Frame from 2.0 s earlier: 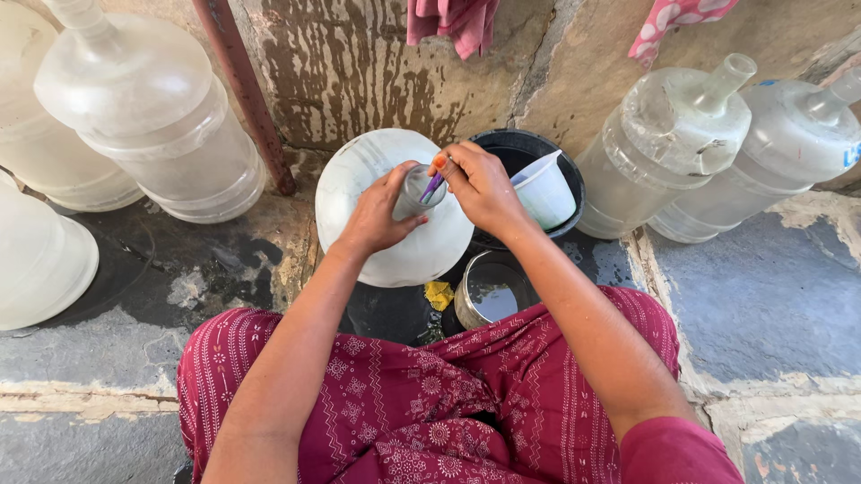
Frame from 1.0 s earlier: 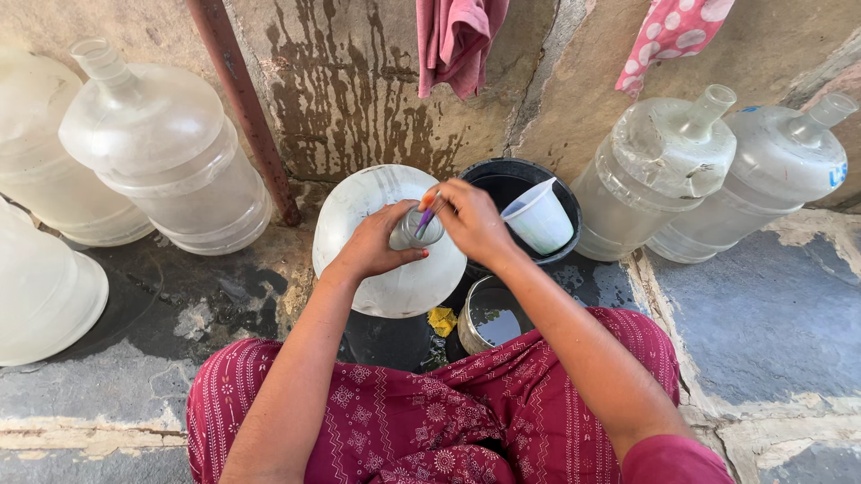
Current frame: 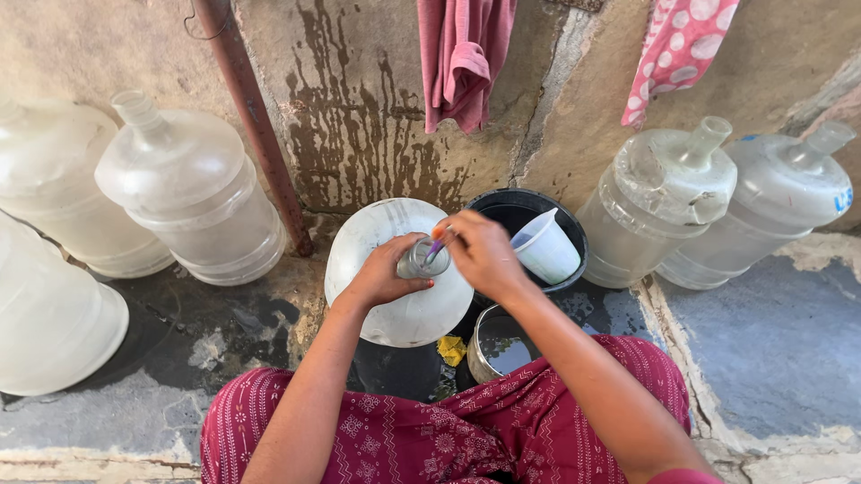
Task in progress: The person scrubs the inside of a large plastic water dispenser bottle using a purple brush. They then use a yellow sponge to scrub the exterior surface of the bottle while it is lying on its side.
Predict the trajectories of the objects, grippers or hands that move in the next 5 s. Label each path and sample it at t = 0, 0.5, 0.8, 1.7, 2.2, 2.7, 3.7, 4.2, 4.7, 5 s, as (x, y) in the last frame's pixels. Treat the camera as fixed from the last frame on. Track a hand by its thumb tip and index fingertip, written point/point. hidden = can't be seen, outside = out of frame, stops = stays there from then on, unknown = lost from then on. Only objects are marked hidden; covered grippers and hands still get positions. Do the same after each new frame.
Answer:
purple brush: (436, 247) (451, 239) (457, 230) (441, 249) (433, 251) (429, 255) (424, 260) (426, 260) (437, 257) (455, 251)
right hand: (446, 232)/(439, 231) (462, 223)/(458, 223) (473, 208)/(465, 203) (442, 224)/(439, 224) (436, 239)/(436, 234) (431, 240)/(433, 242) (432, 238)/(430, 240) (432, 241)/(433, 244) (442, 237)/(440, 240) (466, 224)/(463, 232)

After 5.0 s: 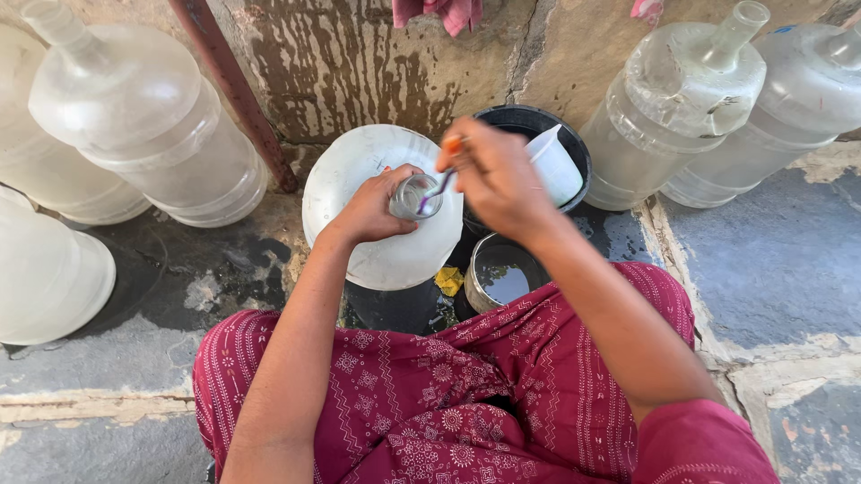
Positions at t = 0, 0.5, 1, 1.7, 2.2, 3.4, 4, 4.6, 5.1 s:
purple brush: (443, 183) (429, 182) (404, 192) (425, 194) (424, 185) (419, 187) (412, 206) (413, 186) (412, 211)
left hand: (413, 228)/(422, 184) (412, 226)/(421, 183) (413, 221)/(415, 162) (422, 233)/(424, 182) (426, 230)/(432, 165) (424, 226)/(420, 165) (414, 236)/(421, 193) (420, 208)/(403, 163) (403, 240)/(412, 200)
right hand: (454, 150)/(451, 160) (437, 152)/(435, 157) (406, 177)/(407, 178) (420, 168)/(427, 177) (426, 158)/(426, 163) (419, 167)/(420, 170) (407, 185)/(415, 189) (414, 172)/(412, 172) (402, 198)/(408, 191)

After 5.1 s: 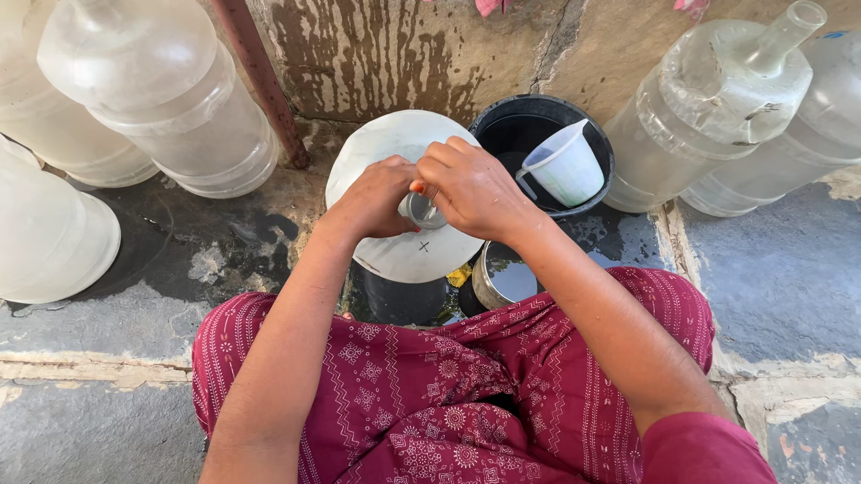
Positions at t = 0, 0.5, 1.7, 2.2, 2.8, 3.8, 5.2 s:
purple brush: (430, 204) (439, 192) hidden hidden (442, 193) (427, 196) (455, 199)
left hand: (416, 232)/(428, 192) (420, 229)/(431, 173) (425, 224)/(432, 179) (428, 221)/(435, 177) (425, 223)/(433, 177) (413, 229)/(429, 160) (438, 233)/(452, 184)
right hand: (421, 190)/(428, 184) (455, 174)/(457, 172) (417, 190)/(425, 181) (412, 188)/(425, 184) (439, 188)/(455, 183) (432, 178)/(427, 175) (448, 170)/(448, 170)

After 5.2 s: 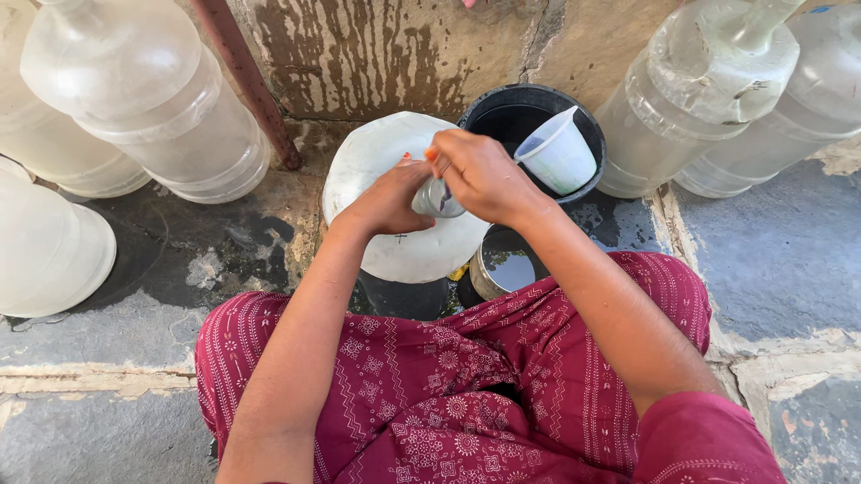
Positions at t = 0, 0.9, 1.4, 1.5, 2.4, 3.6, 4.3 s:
large translucent water bottle: (406, 199) (393, 191) (396, 194) (399, 194) (394, 183) (388, 192) (392, 193)
purple brush: (445, 188) (434, 164) (432, 173) (432, 182) (425, 171) (421, 171) (433, 168)
left hand: (431, 224)/(444, 175) (418, 219)/(428, 156) (424, 221)/(433, 154) (423, 225)/(433, 165) (427, 207)/(419, 145) (418, 214)/(424, 148) (422, 216)/(430, 153)
right hand: (436, 160)/(437, 160) (444, 142)/(437, 145) (436, 158)/(432, 159) (432, 161)/(425, 166) (426, 153)/(425, 153) (424, 143)/(421, 146) (442, 143)/(440, 146)

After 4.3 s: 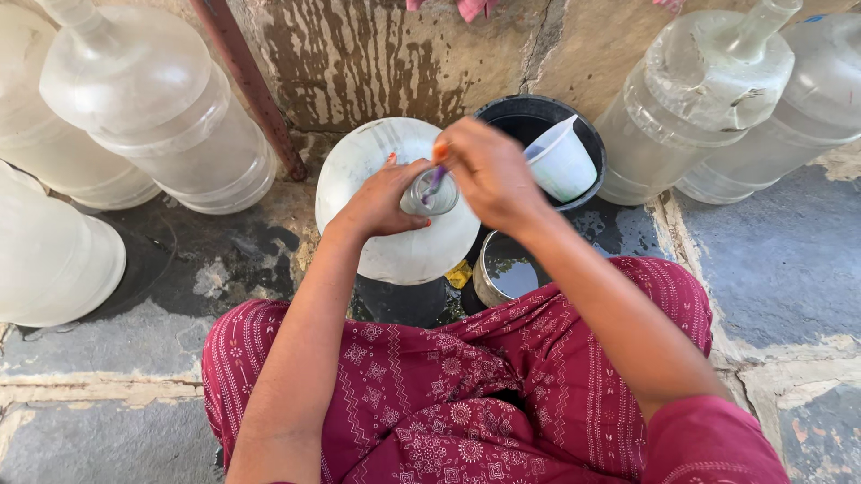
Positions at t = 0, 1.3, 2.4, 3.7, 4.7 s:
purple brush: (437, 177) (440, 167) (454, 152) (450, 168) (454, 173)
left hand: (426, 224)/(434, 163) (429, 210)/(428, 152) (429, 212)/(427, 152) (417, 222)/(422, 165) (417, 216)/(415, 159)
right hand: (445, 154)/(444, 156) (447, 138)/(447, 148) (470, 117)/(465, 131) (469, 133)/(464, 137) (463, 147)/(465, 145)

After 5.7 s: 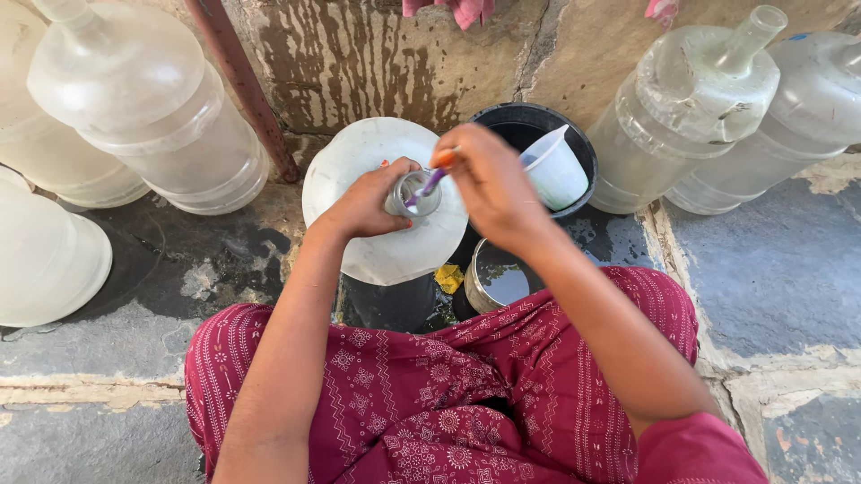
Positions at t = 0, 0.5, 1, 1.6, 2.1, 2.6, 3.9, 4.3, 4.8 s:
purple brush: (432, 183) (423, 181) (419, 190) (413, 187) (414, 191) (418, 189) (412, 193) (433, 180) (438, 186)
left hand: (407, 227)/(415, 175) (424, 213)/(415, 157) (414, 227)/(421, 165) (411, 222)/(414, 163) (409, 223)/(409, 160) (430, 215)/(412, 164) (414, 225)/(422, 168) (430, 224)/(416, 157) (418, 230)/(427, 173)
right hand: (448, 161)/(444, 161) (421, 161)/(421, 166) (420, 162)/(419, 170) (412, 160)/(410, 163) (412, 172)/(411, 172) (420, 169)/(416, 169) (419, 177)/(416, 172) (444, 170)/(443, 168) (451, 159)/(451, 167)

